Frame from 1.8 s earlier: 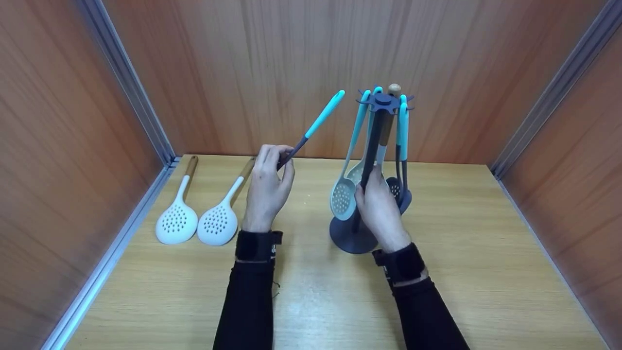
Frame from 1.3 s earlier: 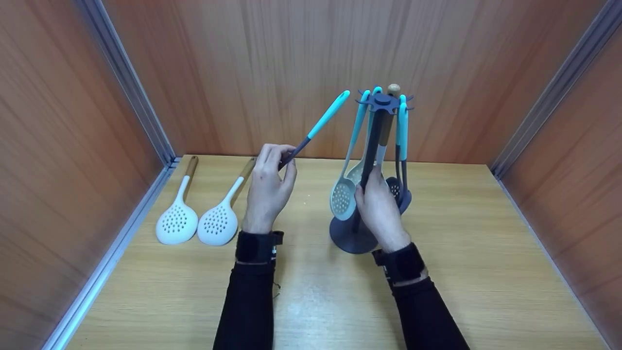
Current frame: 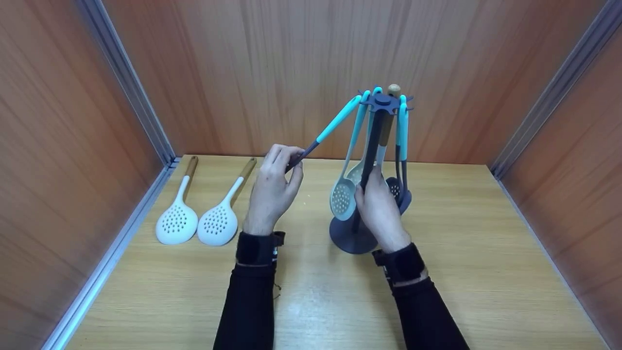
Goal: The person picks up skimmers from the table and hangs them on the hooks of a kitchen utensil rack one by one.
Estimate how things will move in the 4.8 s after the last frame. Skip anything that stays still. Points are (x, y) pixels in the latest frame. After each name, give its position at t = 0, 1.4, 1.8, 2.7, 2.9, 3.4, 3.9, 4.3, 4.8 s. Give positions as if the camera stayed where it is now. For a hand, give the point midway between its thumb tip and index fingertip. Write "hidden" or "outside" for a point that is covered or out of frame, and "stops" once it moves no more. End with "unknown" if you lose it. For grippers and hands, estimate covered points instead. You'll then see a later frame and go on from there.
dark skimmer with turquoise handle: (312, 147) (328, 157) (332, 160) (344, 160) stops
left hand: (297, 159) (318, 170) (323, 172) (322, 173) (316, 171) (300, 170) (287, 172) (275, 174) (262, 178)

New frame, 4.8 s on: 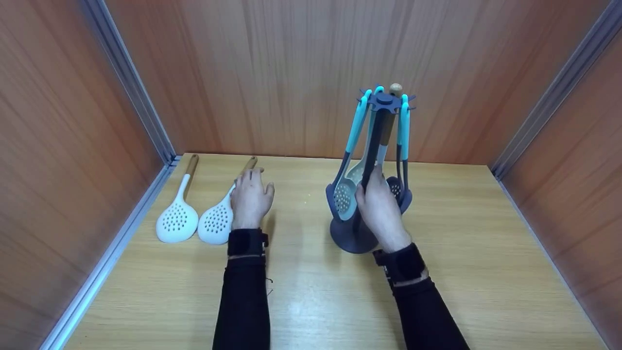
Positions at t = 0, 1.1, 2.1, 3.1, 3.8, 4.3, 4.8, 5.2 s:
white skimmer with wooden handle: (228, 196) (229, 195) (229, 195) (240, 197) (244, 197) (249, 199) stops
left hand: (263, 176) (242, 187) (241, 192) (244, 189) (246, 191) (246, 195) stops

